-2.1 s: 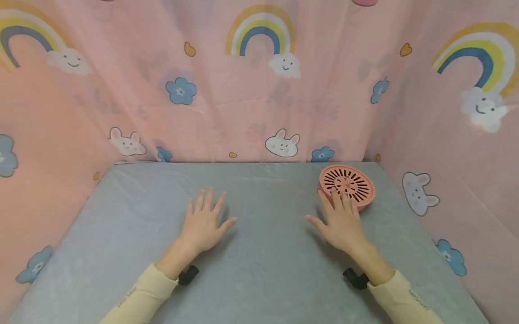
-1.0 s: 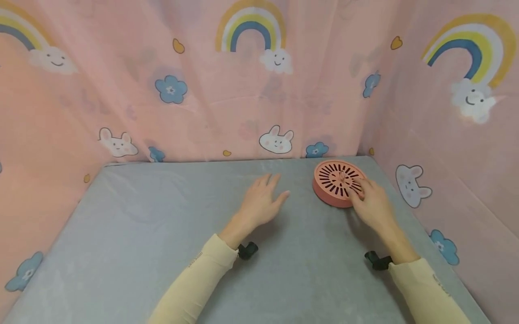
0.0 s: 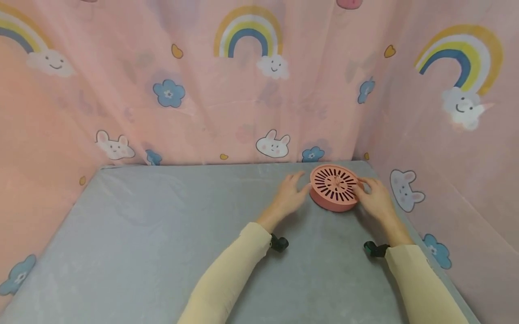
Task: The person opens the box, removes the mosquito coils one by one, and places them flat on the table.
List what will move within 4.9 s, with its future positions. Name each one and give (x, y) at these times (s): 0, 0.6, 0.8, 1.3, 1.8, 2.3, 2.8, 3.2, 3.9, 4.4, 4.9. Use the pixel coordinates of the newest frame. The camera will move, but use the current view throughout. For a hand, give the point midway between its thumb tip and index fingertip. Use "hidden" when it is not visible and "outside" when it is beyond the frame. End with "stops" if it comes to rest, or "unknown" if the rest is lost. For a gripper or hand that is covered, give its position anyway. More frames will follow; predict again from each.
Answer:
round pink box base: (334, 191) (335, 190) (335, 190) (330, 192) (319, 192) (302, 190) (278, 191) (262, 191) (248, 197) stops
pink slotted lid: (334, 184) (335, 183) (335, 183) (330, 184) (319, 185) (302, 183) (278, 183) (262, 184) (248, 190) stops
left hand: (315, 177) (320, 179) (321, 181) (317, 182) (305, 182) (287, 180) (265, 181) (249, 182) (233, 189) stops
right hand: (363, 181) (361, 182) (361, 182) (357, 183) (345, 183) (327, 182) (306, 183) (289, 185) (274, 191) (277, 191) (274, 180)

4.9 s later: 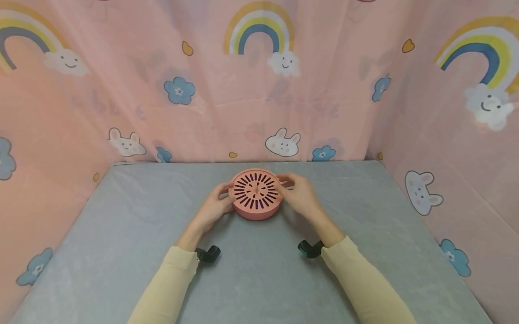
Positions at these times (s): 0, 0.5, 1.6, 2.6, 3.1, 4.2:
pink slotted lid: (257, 191) (257, 191) (259, 188) (294, 171) (294, 179) (295, 182)
right hand: (283, 180) (266, 181) (267, 178) (304, 162) (303, 170) (287, 168)

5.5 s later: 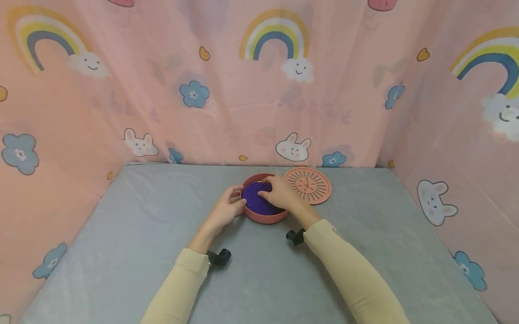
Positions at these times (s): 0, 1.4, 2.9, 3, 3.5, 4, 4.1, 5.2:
purple mosquito coil: (264, 198) (264, 193) (340, 187) (344, 186) (353, 191) (353, 196) stops
right hand: (267, 186) (281, 182) (359, 180) (362, 181) (368, 184) (369, 192) (370, 193) (341, 180)

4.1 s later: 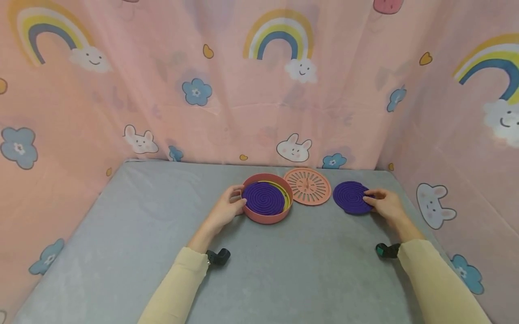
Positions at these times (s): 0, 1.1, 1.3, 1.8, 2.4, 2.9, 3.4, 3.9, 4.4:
right hand: (370, 194) (341, 182) (329, 179) (297, 175) (276, 181) (272, 184) (273, 185) (277, 185) (281, 182)

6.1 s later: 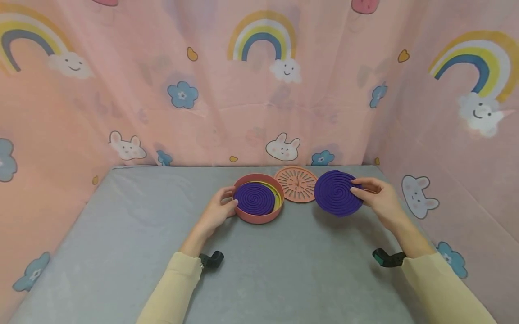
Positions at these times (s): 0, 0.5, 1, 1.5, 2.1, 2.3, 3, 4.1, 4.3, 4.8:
purple mosquito coil: (338, 193) (364, 197) (381, 206) (384, 215) stops
right hand: (356, 185) (383, 191) (397, 201) (398, 209) (403, 210) (393, 205) (338, 188) (275, 182) (269, 181) (262, 185)

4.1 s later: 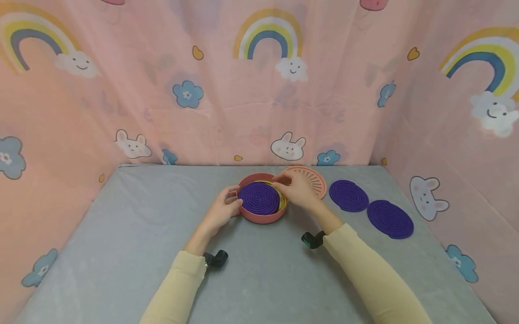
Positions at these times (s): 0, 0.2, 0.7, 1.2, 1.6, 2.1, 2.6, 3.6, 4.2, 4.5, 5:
purple mosquito coil: (259, 198) (259, 198) (260, 198) (260, 198) (260, 196) (261, 194) (274, 192) (329, 212) (336, 222) stops
right hand: (280, 182) (273, 181) (267, 184) (268, 185) (271, 185) (276, 181) (291, 178) (344, 199) (350, 209) (351, 214) (357, 207)

